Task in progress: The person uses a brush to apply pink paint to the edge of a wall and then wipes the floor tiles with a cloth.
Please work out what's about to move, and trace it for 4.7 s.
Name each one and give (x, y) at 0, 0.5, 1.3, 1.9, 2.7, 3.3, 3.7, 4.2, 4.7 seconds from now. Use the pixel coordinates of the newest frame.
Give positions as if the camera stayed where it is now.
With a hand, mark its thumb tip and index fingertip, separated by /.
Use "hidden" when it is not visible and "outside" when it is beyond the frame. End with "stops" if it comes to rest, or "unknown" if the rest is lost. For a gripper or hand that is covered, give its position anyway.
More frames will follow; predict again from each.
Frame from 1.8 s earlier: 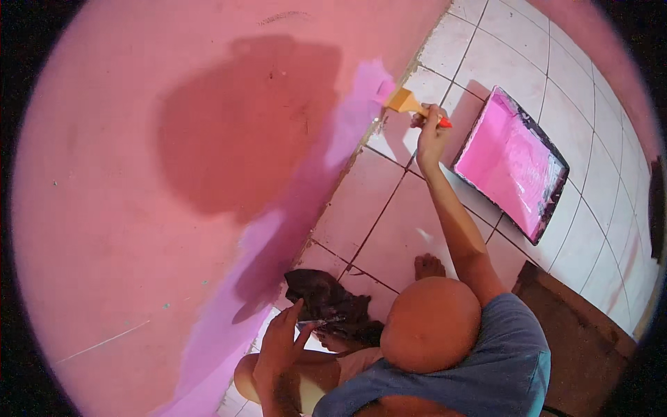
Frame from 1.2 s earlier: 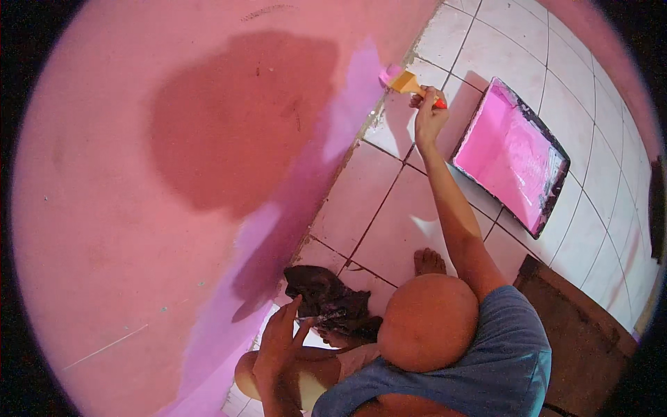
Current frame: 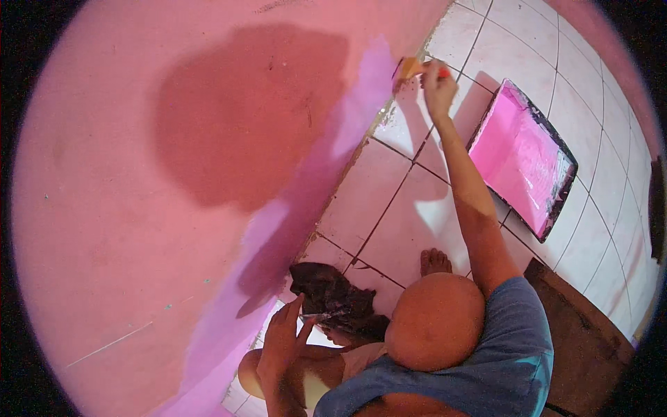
paintbrush with wooden red-tipped handle: (418, 68) (427, 44) (429, 45) (432, 41) (427, 48) (408, 86) (399, 84) (397, 111) (405, 105)
right hand: (434, 62)/(426, 67) (457, 51)/(442, 51) (463, 58)/(445, 54) (462, 54)/(448, 49) (461, 60)/(443, 56) (427, 81)/(419, 84) (416, 81)/(407, 86) (408, 106)/(404, 110) (423, 104)/(415, 107)

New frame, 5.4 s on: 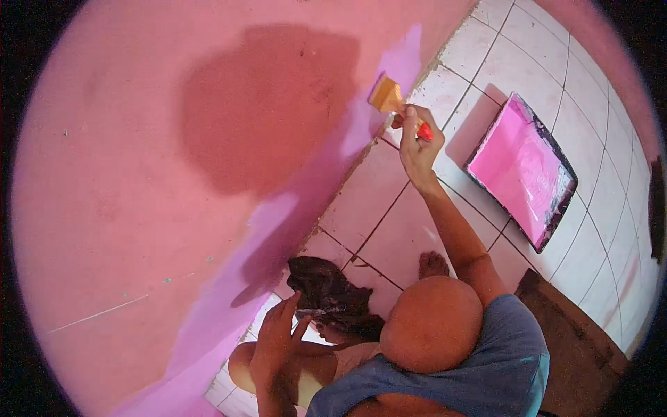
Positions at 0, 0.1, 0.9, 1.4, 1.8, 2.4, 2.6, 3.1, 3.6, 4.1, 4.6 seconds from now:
paintbrush with wooden red-tipped handle: (396, 102) (397, 101) (405, 112) (403, 126) (418, 120) (393, 163) (375, 170) (367, 173) (355, 173) (382, 187) (385, 165)
right hand: (409, 112)/(402, 111) (421, 111)/(410, 109) (439, 125)/(424, 119) (412, 127)/(408, 129) (440, 129)/(430, 127) (403, 163)/(398, 164) (379, 173)/(380, 171) (381, 176)/(378, 175) (368, 173)/(367, 171) (392, 183)/(390, 184) (413, 166)/(401, 165)

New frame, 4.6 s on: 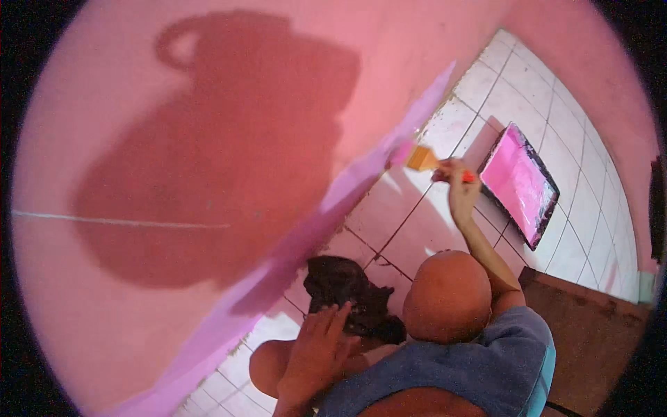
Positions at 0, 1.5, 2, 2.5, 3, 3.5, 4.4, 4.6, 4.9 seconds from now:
paintbrush with wooden red-tipped handle: (430, 163) (467, 100) (472, 95) (472, 85) (468, 84) (465, 97) (470, 94) (466, 106) (472, 91)
left hand: (354, 340)/(344, 304) (381, 288)/(366, 263) (384, 267)/(372, 248) (385, 264)/(372, 241) stops
right hand: (454, 163)/(442, 164) (481, 101)/(470, 102) (489, 97)/(478, 97) (491, 95)/(479, 91) (484, 89)/(474, 88) (476, 96)/(469, 97) (490, 102)/(478, 98) (477, 106)/(469, 107) (489, 100)/(477, 97)

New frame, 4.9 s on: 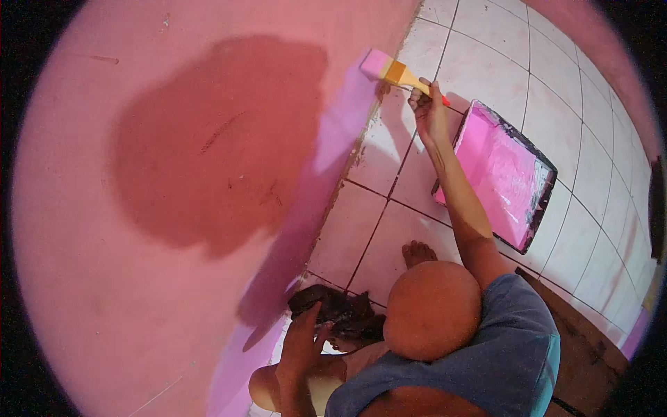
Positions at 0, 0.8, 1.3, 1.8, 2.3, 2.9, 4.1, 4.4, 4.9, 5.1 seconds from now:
paintbrush with wooden red-tipped handle: (404, 77) (400, 106) (394, 103) (390, 101) (380, 129) (366, 147) (390, 126) (398, 102) (397, 100) (402, 90)
right hand: (431, 83)/(414, 82) (421, 101)/(409, 103) (424, 100)/(407, 102) (420, 99)/(403, 103) (393, 124)/(386, 129) (383, 146)/(374, 150) (405, 124)/(394, 127) (416, 100)/(403, 104) (413, 92)/(403, 98) (421, 86)/(409, 90)

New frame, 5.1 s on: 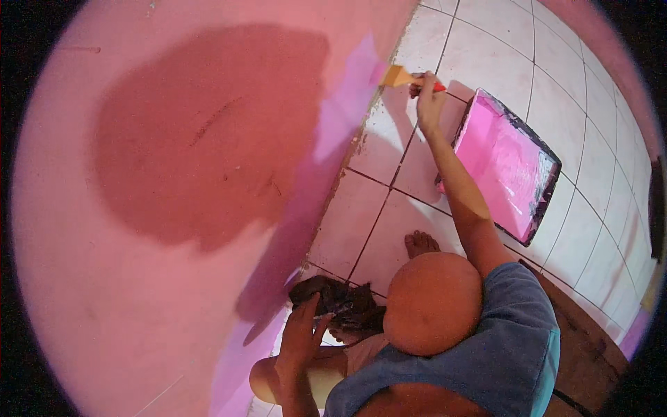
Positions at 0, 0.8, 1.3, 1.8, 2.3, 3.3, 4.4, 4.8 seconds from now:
paintbrush with wooden red-tipped handle: (404, 78) (412, 60) (402, 68) (407, 68) (407, 44) (410, 62) (415, 56) (417, 51)
right hand: (423, 73)/(411, 78) (432, 52)/(418, 58) (423, 54)/(411, 61) (435, 63)/(420, 65) (431, 43)/(417, 45) (437, 59)/(423, 59) (436, 48)/(423, 54) (439, 45)/(423, 51)

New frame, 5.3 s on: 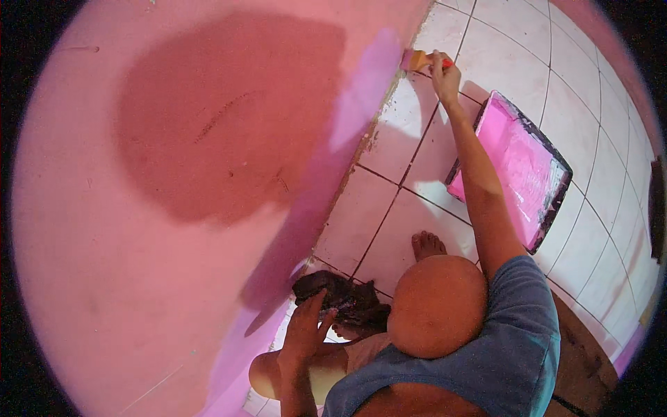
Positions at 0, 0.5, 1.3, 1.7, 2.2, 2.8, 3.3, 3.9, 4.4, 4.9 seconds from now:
paintbrush with wooden red-tipped handle: (424, 60) (430, 55) (425, 57) (429, 46) (432, 29) (432, 29) (417, 44) (418, 40) (422, 78) (423, 65)
right hand: (440, 51)/(431, 57) (448, 50)/(435, 55) (440, 47)/(429, 53) (460, 48)/(442, 47) (463, 36)/(444, 34) (462, 38)/(444, 35) (446, 41)/(430, 44) (444, 35)/(431, 40) (437, 69)/(426, 75) (455, 65)/(437, 64)

